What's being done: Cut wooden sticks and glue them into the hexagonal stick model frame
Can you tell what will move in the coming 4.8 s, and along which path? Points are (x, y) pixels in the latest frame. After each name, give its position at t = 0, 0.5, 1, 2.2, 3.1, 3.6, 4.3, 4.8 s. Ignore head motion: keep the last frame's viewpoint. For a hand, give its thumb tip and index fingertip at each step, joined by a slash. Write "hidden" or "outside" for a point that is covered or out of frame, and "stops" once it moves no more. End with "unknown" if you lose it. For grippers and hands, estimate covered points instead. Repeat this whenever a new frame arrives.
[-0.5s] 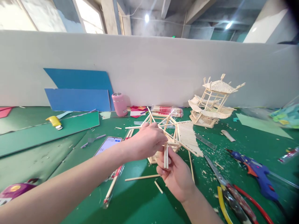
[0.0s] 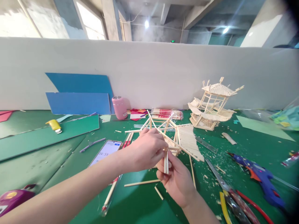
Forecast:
left hand: (165, 151)/(166, 158) (163, 150)/(170, 155) (163, 151)/(170, 155) (163, 150)/(170, 157) (157, 152)/(164, 159) (157, 153)/(163, 159) (159, 170)/(170, 169) (169, 166)/(173, 177)
right hand: (169, 150)/(168, 161) (168, 148)/(167, 159) (168, 149)/(167, 158) (168, 150)/(168, 159) (168, 149)/(166, 155) (168, 149)/(167, 155) (176, 156)/(167, 161) (174, 163)/(167, 167)

